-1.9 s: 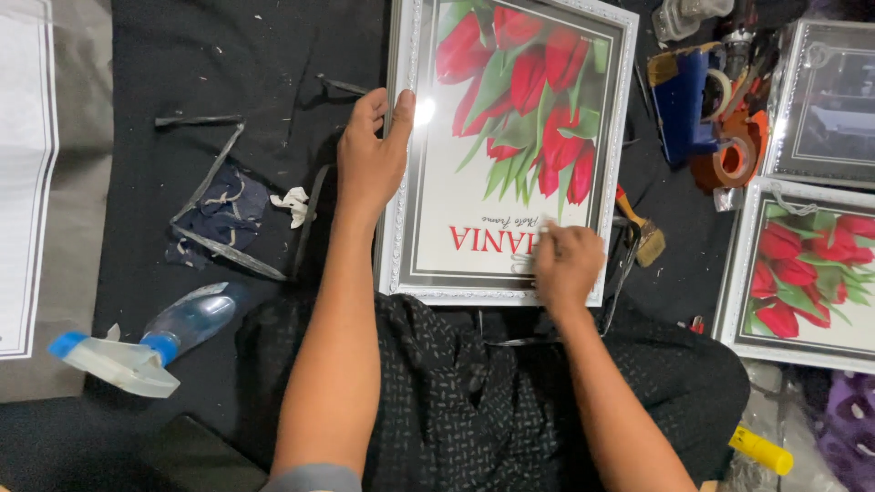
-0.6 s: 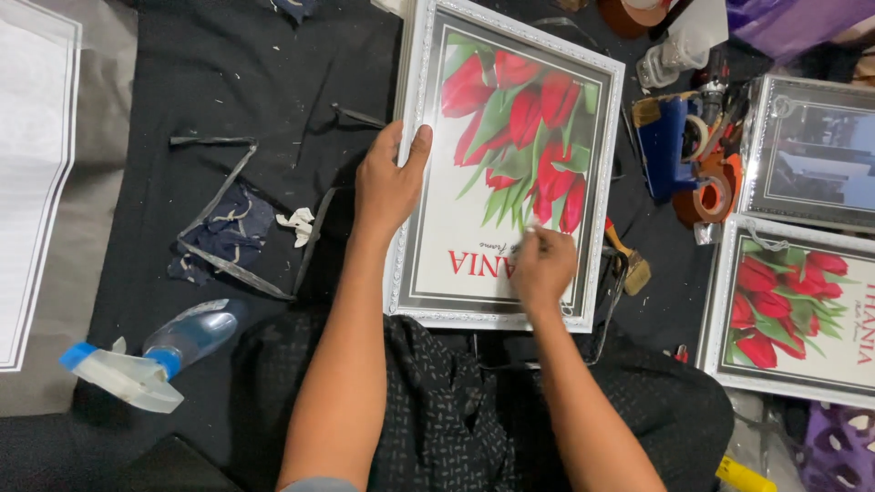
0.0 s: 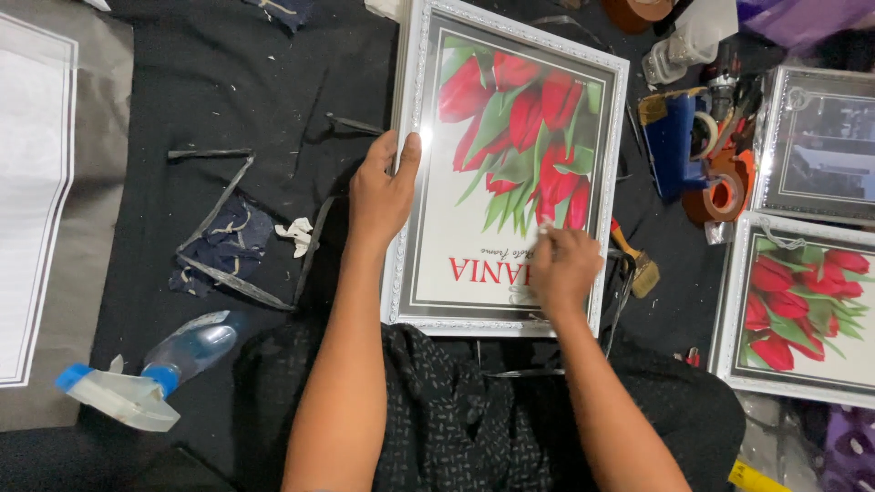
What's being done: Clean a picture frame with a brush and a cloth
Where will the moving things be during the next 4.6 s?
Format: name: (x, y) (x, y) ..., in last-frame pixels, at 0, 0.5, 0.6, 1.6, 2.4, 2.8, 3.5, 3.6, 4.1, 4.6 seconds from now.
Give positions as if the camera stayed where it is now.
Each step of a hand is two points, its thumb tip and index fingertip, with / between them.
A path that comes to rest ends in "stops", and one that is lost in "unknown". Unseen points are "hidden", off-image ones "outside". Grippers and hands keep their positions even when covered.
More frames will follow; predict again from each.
small white cloth wad: (544, 228) (435, 203) (410, 192) (416, 177) (428, 166) (555, 163) (441, 138) (500, 140) (498, 127) (529, 118)
right hand: (543, 237)/(543, 237) (439, 209)/(442, 207) (407, 206)/(410, 202) (415, 190)/(419, 187) (434, 172)/(437, 170) (551, 177)/(555, 172) (445, 151)/(448, 146) (501, 152)/(503, 148) (501, 135)/(505, 133) (528, 131)/(532, 125)

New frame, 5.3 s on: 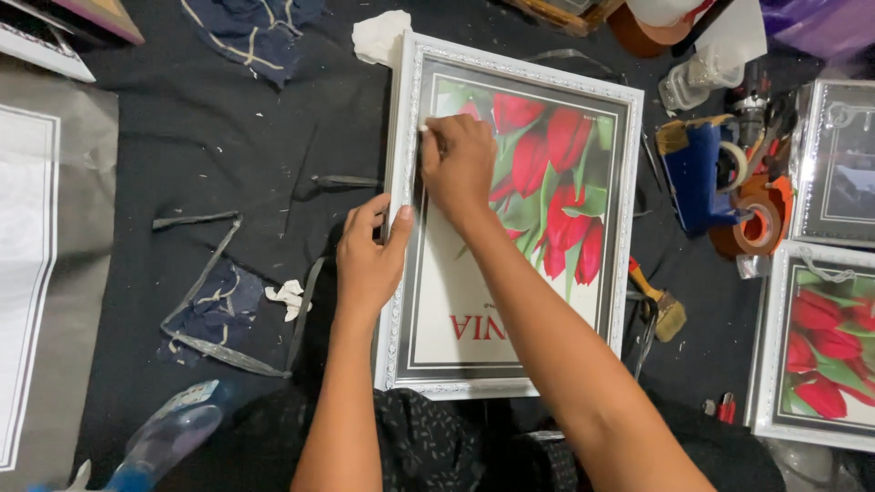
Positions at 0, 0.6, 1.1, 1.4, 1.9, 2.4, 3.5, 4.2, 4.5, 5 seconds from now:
small white cloth wad: (424, 127) (556, 114) (512, 95) (621, 115) (422, 79) (639, 95) (412, 43) (503, 216) (538, 282) (591, 383)
left hand: (409, 209)/(387, 203) (409, 210)/(386, 201) (408, 222)/(389, 204) (411, 220)/(388, 204) (408, 222)/(392, 202) (407, 221)/(390, 202) (308, 195)/(350, 182) (400, 261)/(395, 248) (435, 302)/(400, 277) (446, 316)/(400, 282)
right hand: (431, 135)/(431, 129) (554, 125)/(558, 125) (518, 109)/(515, 108) (620, 121)/(623, 119) (434, 85)/(430, 83) (645, 96)/(644, 94) (432, 79)/(428, 79) (398, 366)/(398, 362) (416, 409)/(421, 406) (594, 400)/(588, 390)

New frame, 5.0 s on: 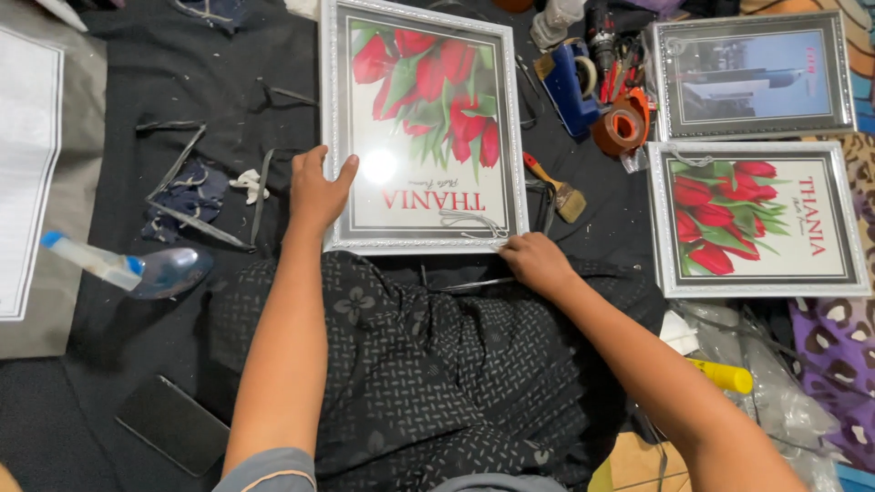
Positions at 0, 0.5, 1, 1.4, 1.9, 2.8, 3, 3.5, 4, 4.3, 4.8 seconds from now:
small white cloth wad: (500, 246) (523, 228) (517, 123) (511, 42) (517, 123) (450, 249) hidden hidden hidden hidden hidden
left hand: (356, 159)/(325, 154) (355, 141)/(320, 142) (326, 100)/(315, 119) (322, 98)/(323, 108) (320, 91)/(318, 111) (291, 123)/(282, 135) (286, 121)/(278, 132) (273, 107)/(271, 125) (294, 104)/(295, 108) (323, 103)/(317, 105) (320, 104)/(315, 108)
right hand: (504, 258)/(500, 254) (526, 231)/(524, 224) (519, 124)/(517, 121) (515, 43)/(510, 42) (518, 126)/(516, 121) (449, 255)/(451, 256) (383, 255)/(389, 255) (332, 239)/(339, 237) (334, 94)/(339, 93) (338, 12)/(339, 20) (435, 21)/(432, 32)

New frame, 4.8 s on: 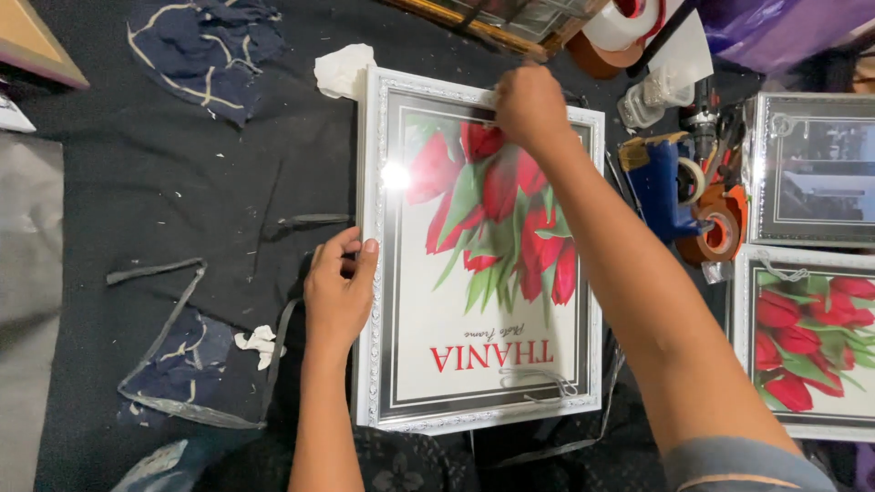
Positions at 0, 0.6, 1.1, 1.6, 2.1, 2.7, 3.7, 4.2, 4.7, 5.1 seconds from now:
small white cloth wad: hidden (567, 114) (374, 63) (588, 137) (585, 362) (405, 401) (521, 349) (388, 311) (544, 276) (418, 249)
left hand: (370, 246)/(359, 231) (370, 242)/(361, 227) (372, 245)/(359, 229) (376, 247)/(360, 230) (371, 247)/(349, 238) (380, 263)/(363, 247) (378, 257)/(359, 238) (370, 250)/(357, 240) stops
right hand: (515, 95)/(507, 105) (582, 110)/(574, 109) (394, 71)/(382, 64) (600, 145)/(588, 136) (586, 368)/(584, 358) (412, 421)/(406, 402) (518, 362)/(516, 350) (392, 330)/(390, 321) (543, 286)/(541, 281) (421, 266)/(417, 257)

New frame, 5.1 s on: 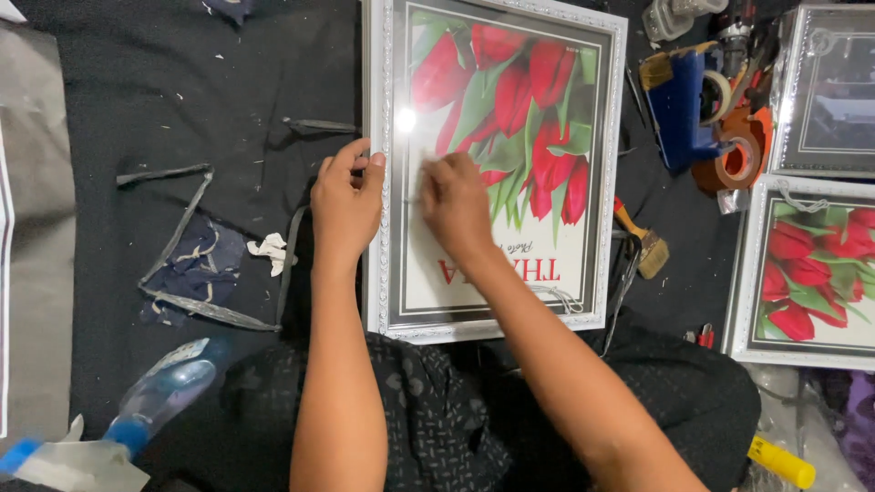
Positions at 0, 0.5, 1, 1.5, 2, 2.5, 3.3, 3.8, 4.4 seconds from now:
small white cloth wad: (428, 163) (550, 147) (497, 119) (448, 82) (595, 78) (414, 25) (621, 27) hidden hidden
left hand: (376, 156)/(367, 146) (383, 156)/(368, 146) (380, 159)/(367, 147) (385, 157)/(369, 146) (387, 160)/(368, 149) (387, 164)/(372, 147) (386, 157)/(365, 142) (373, 172)/(366, 146) (353, 158)/(339, 135)
right hand: (431, 181)/(427, 172) (553, 158)/(552, 154) (500, 136)/(498, 132) (447, 102)/(446, 97) (600, 76)/(601, 69) (420, 38)/(422, 52) (635, 19)/(629, 27) outside (402, 108)/(404, 120)

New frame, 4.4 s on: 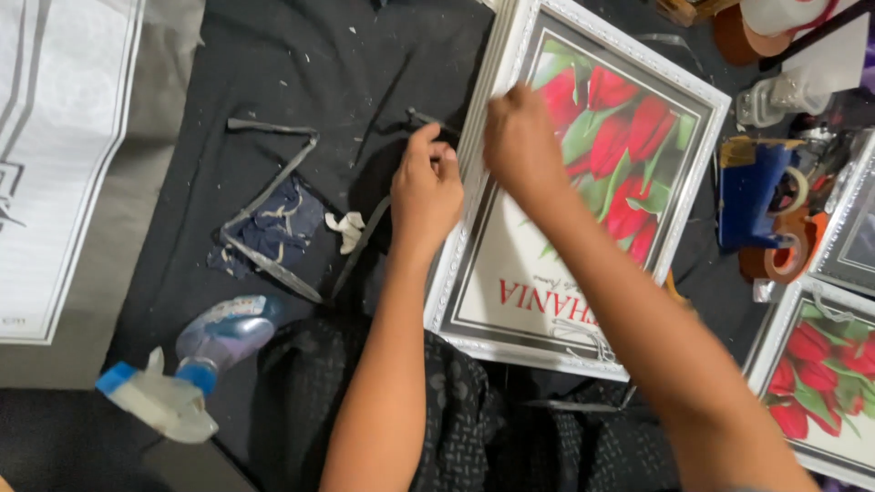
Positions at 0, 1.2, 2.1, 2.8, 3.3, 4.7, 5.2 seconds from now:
small white cloth wad: hidden (632, 352) (714, 102) hidden hidden outside (705, 92)
left hand: (448, 156)/(437, 129) (480, 186)/(461, 169) (474, 169)/(464, 150) (478, 175)/(464, 149) (454, 168)/(455, 144) (458, 154)/(462, 140) (438, 151)/(442, 139)
right hand: (502, 119)/(500, 131) (624, 368)/(622, 357) (722, 113)/(713, 101) (588, 16)/(581, 25) (529, 53)/(533, 67) outside (720, 88)/(702, 90)

